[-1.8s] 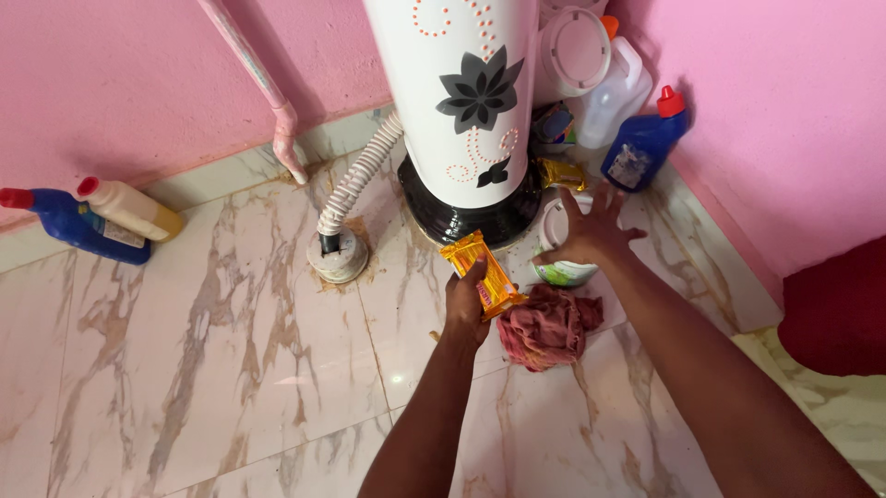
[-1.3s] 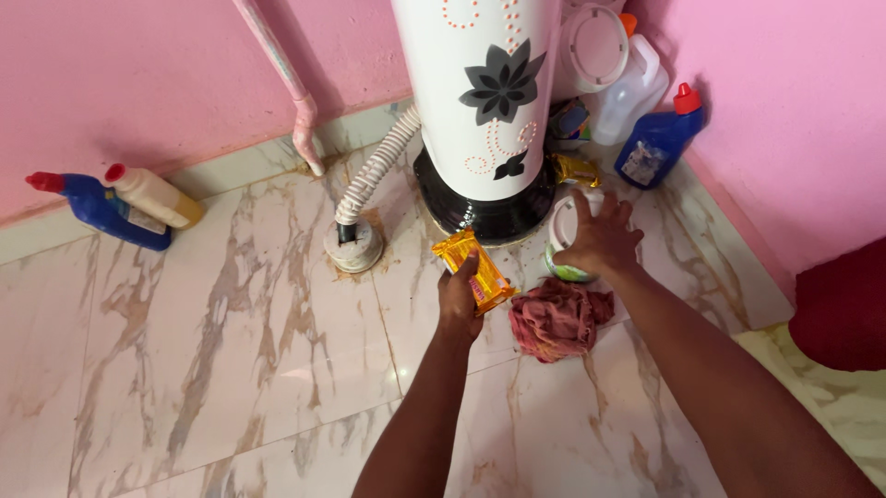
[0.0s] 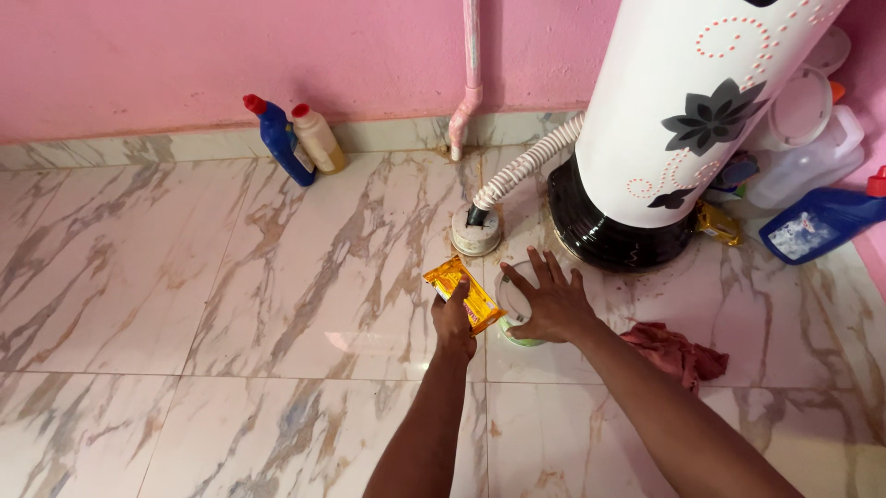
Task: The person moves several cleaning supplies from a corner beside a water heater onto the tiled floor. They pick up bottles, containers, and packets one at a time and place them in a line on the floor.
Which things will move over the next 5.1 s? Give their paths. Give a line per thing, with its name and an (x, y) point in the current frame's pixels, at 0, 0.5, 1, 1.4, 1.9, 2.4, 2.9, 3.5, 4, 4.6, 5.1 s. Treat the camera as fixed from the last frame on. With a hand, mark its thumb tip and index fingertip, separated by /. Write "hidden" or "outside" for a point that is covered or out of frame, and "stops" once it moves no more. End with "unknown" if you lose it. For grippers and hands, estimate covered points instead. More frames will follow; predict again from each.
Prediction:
yellow soap packet: (465, 293) (462, 301) (445, 307) (410, 310) (339, 311) (329, 276) (310, 215) (310, 215) (310, 215) (310, 215) (321, 239)
blue soap packet: hidden hidden hidden hidden (317, 317) (308, 282) (322, 262) (325, 252) stops
white tub with green label: (526, 304) (524, 298) (525, 293) (489, 298) (384, 270) (377, 250) (373, 235) (365, 181) (346, 148) (341, 155) (341, 155)
left hand: (462, 279)/(460, 277) (463, 284)/(460, 282) (446, 292)/(442, 290) (409, 297)/(407, 295) (339, 299)/(327, 317) (323, 268)/(319, 283) (363, 275)/(314, 267) (364, 271)/(321, 259) stops
right hand: (511, 337)/(503, 264) (500, 322)/(509, 264) (516, 331)/(533, 277) (482, 331)/(496, 285) (383, 302)/(385, 253) (374, 281)/(381, 237) (367, 266)/(377, 222) (360, 208)/(368, 173) (343, 177)/(347, 139) (331, 232)/(309, 202) (333, 259)/(327, 222)

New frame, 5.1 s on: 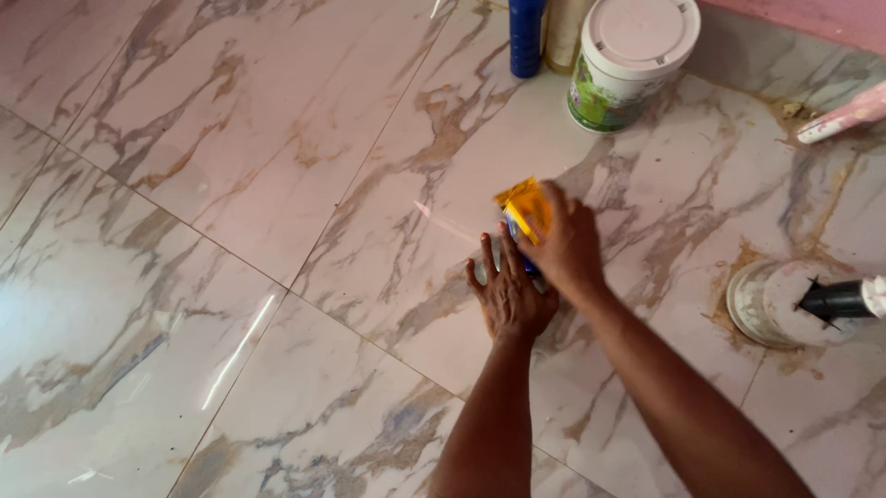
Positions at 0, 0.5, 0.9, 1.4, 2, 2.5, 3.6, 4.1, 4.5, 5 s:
yellow soap packet: (527, 209) (522, 217) (588, 123) (618, 12) (613, 39) stops
blue soap packet: (519, 238) (512, 237) (570, 141) (600, 33) (601, 70) stops
left hand: (561, 278)/(508, 230) (557, 279)/(497, 230) (554, 274)/(494, 227) (549, 270)/(494, 224) (538, 274)/(496, 223) (580, 325)/(576, 278) outside outside outside outside
right hand: (521, 233)/(544, 179) (513, 250)/(540, 188) (574, 170)/(616, 104) (606, 66)/outside (632, 277)/(629, 254) outside unknown

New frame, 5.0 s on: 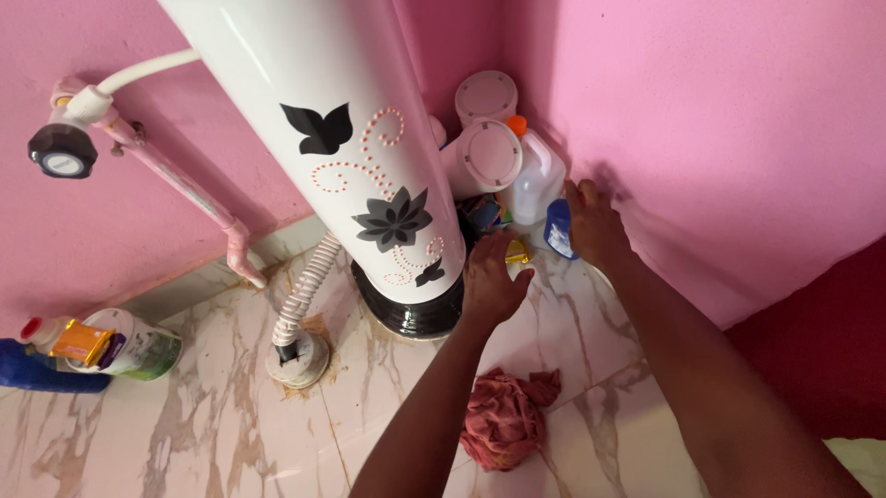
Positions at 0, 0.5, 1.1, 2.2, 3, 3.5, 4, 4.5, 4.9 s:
blue cleaner bottle with red cap: (561, 228) (544, 242) (452, 307) (458, 322) (451, 316) (451, 320) (457, 319) (428, 349) (312, 349)
pink bottle: hidden hidden hidden hidden (511, 297) (507, 288) (508, 304) (492, 336) (395, 360)
left hand: (529, 273)/(510, 233) (498, 297)/(475, 256) (464, 328)/(428, 300) (454, 332)/(429, 303) (453, 331)/(425, 306) (452, 330)/(424, 306) (454, 340)/(422, 308) (415, 390)/(387, 356) (278, 433)/(223, 397)
right hand: (577, 223)/(567, 185) (555, 239)/(542, 217) (462, 272)/(457, 242) (467, 245)/(468, 224) (517, 343)/(516, 340) (500, 310)/(523, 277) (499, 317)/(528, 283) (491, 337)/(502, 311) (391, 365)/(393, 324)

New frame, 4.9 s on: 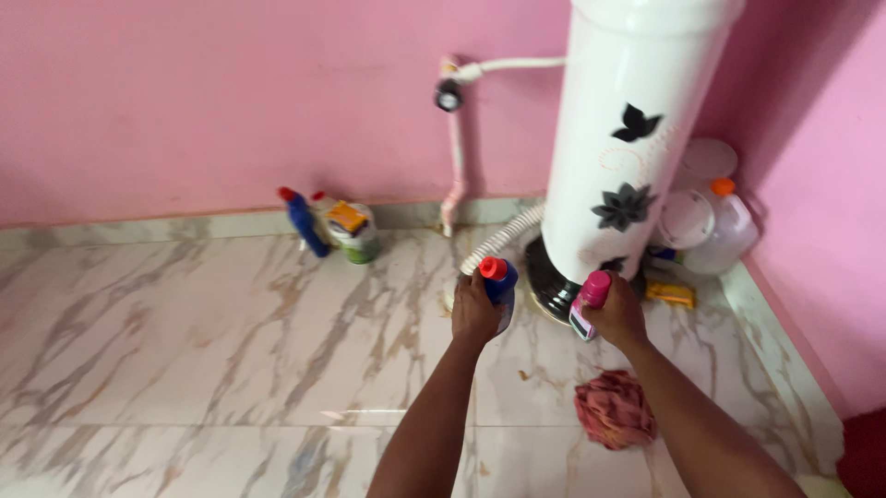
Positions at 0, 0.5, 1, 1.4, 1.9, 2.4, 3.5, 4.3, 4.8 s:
blue cleaner bottle with red cap: (498, 288) (350, 290) (276, 298) (283, 311) (304, 312) (314, 312) (326, 290) (323, 292) (317, 281)
pink bottle: (588, 303) (459, 263) (365, 283) (355, 297) (343, 301) (350, 301) (342, 272) (327, 258) (327, 258)
left hand: (501, 308)/(481, 270) (364, 300)/(311, 261) (287, 307)/(248, 281) (292, 321)/(264, 304) (319, 317)/(290, 313) (331, 341)/(309, 336) (343, 325)/(326, 317) (339, 324)/(324, 316) (333, 314)/(315, 301)
right hand: (584, 305)/(598, 278) (454, 270)/(455, 203) (368, 285)/(363, 237) (364, 300)/(357, 266) (354, 310)/(349, 273) (369, 324)/(375, 305) (353, 300)/(364, 292) (357, 312)/(352, 299) (353, 310)/(350, 296)

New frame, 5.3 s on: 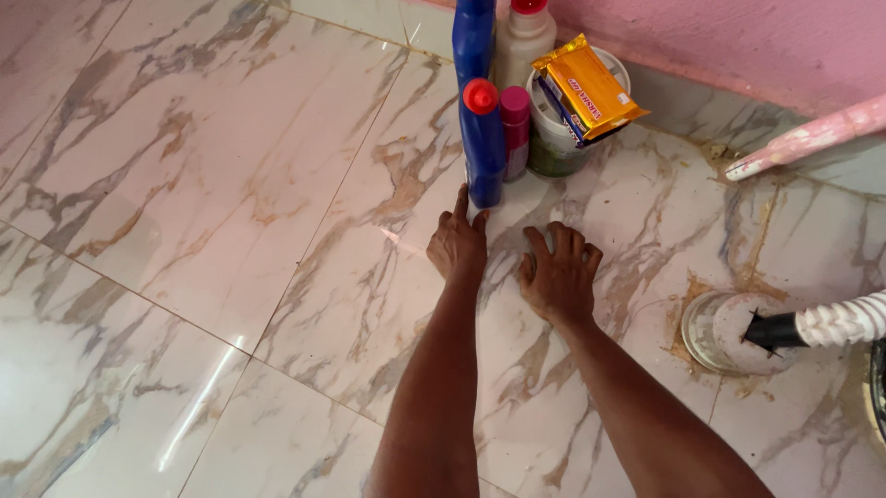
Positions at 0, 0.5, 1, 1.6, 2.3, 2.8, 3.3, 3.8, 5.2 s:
left hand: (486, 215)/(462, 184) (504, 309)/(480, 261) (512, 380)/(489, 334) outside/(817, 442) outside outside outside outside outside
right hand: (525, 259)/(529, 229) (534, 258)/(533, 228) (585, 340)/(568, 326) outside unknown

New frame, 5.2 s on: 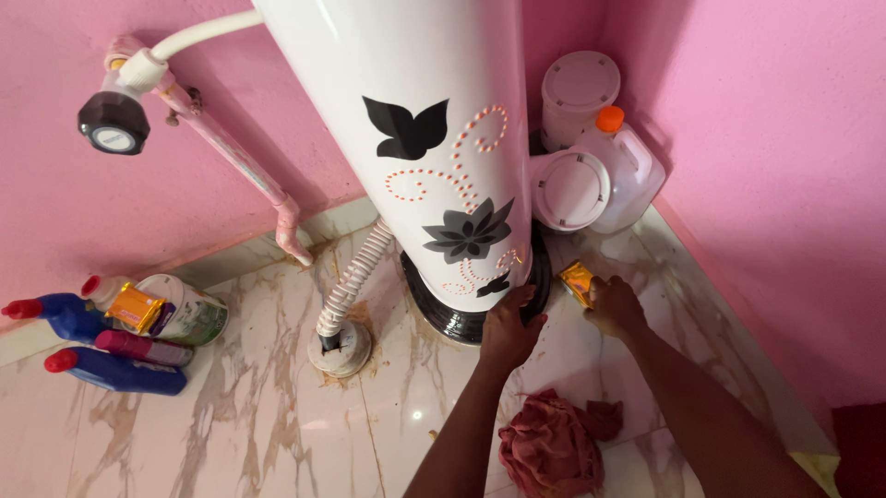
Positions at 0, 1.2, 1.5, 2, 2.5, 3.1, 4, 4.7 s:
yellow soap packet: (579, 282) (504, 290) (502, 296) (496, 299) (473, 335) (367, 373) (221, 432) (222, 442)
plain white lidded tub: (569, 190) (569, 189) (565, 194) (582, 199) (585, 264) (476, 372) (258, 432) (240, 418)
left hand: (543, 318)/(529, 287) (523, 311)/(514, 293) (521, 312)/(511, 293) (516, 320)/(504, 301) (500, 362)/(484, 337) (400, 412)/(384, 385) (245, 444)/(209, 447) (243, 442)/(211, 457)
right hand: (589, 313)/(594, 295) (589, 211)/(580, 219) (579, 220)/(573, 223) (607, 223)/(604, 229) (627, 266)/(622, 272) (536, 329)/(539, 338) (298, 392)/(310, 394) (282, 393)/(290, 394)

